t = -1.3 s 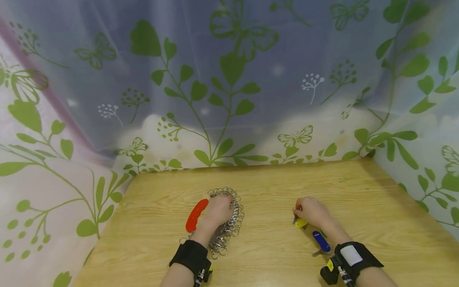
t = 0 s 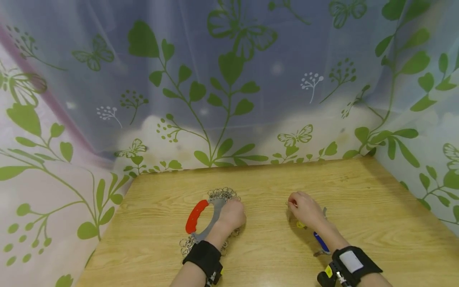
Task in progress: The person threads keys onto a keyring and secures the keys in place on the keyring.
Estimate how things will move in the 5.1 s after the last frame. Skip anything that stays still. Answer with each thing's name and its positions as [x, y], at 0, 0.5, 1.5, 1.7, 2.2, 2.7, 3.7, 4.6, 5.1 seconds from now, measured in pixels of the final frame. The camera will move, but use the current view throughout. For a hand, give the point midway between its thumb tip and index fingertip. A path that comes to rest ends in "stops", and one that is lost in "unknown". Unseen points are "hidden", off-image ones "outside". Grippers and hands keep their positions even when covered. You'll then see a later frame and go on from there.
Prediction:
key with red tag: [294, 204] [278, 208] [272, 215] [273, 215] [277, 217] [277, 217] [274, 218] [269, 220] [252, 221]
left hand: [240, 213] [235, 204] [237, 204] [238, 205] [236, 205] [235, 203] [233, 204] [238, 205] [239, 206]
right hand: [285, 200] [270, 194] [264, 201] [265, 202] [269, 201] [269, 201] [266, 203] [261, 205] [245, 208]

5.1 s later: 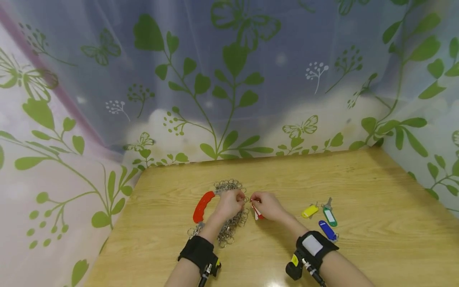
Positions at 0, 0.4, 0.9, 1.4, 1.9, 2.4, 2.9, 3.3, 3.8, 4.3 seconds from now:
key with red tag: [257, 212] [251, 212] [252, 212] [250, 211] [244, 208] [254, 215] [253, 216] [259, 214] stops
left hand: [244, 197] [243, 195] [243, 196] [243, 198] [242, 195] [243, 197] [244, 205] [243, 207] [244, 205] [237, 197]
right hand: [251, 199] [245, 198] [244, 199] [244, 201] [240, 203] [248, 203] [246, 202] [252, 200] stops

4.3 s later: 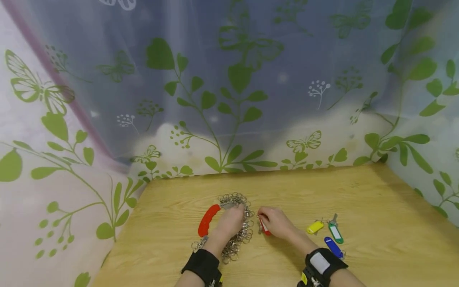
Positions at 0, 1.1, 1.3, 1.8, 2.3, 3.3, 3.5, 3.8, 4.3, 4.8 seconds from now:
key with red tag: [265, 227] [261, 223] [260, 223] [260, 221] [257, 224] [255, 224] [256, 225] [257, 224] stops

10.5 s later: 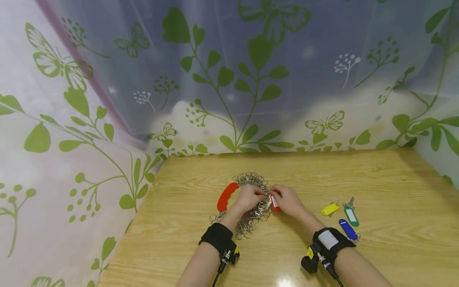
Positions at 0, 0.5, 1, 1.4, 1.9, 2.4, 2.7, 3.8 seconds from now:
key with red tag: [275, 203] [272, 205] [274, 202] [274, 204] [273, 202] [280, 195] [281, 194] [283, 199]
left hand: [265, 193] [264, 193] [267, 194] [265, 192] [265, 191] [265, 193] [264, 194] [266, 209]
right hand: [268, 190] [264, 193] [267, 189] [265, 190] [267, 188] [275, 186] [278, 188] [329, 198]

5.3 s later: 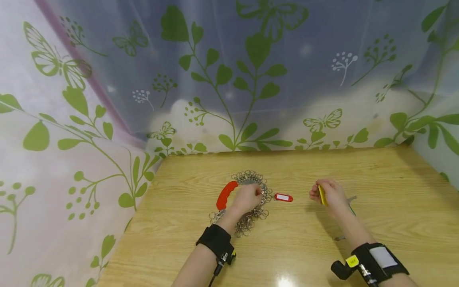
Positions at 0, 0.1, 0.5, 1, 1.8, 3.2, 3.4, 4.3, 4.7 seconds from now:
key with yellow tag: [322, 195] [312, 200] hidden hidden hidden hidden hidden [276, 215] [273, 216]
right hand: [309, 180] [300, 188] [280, 201] [275, 200] [275, 199] [273, 194] [272, 195] [264, 197] [261, 197]

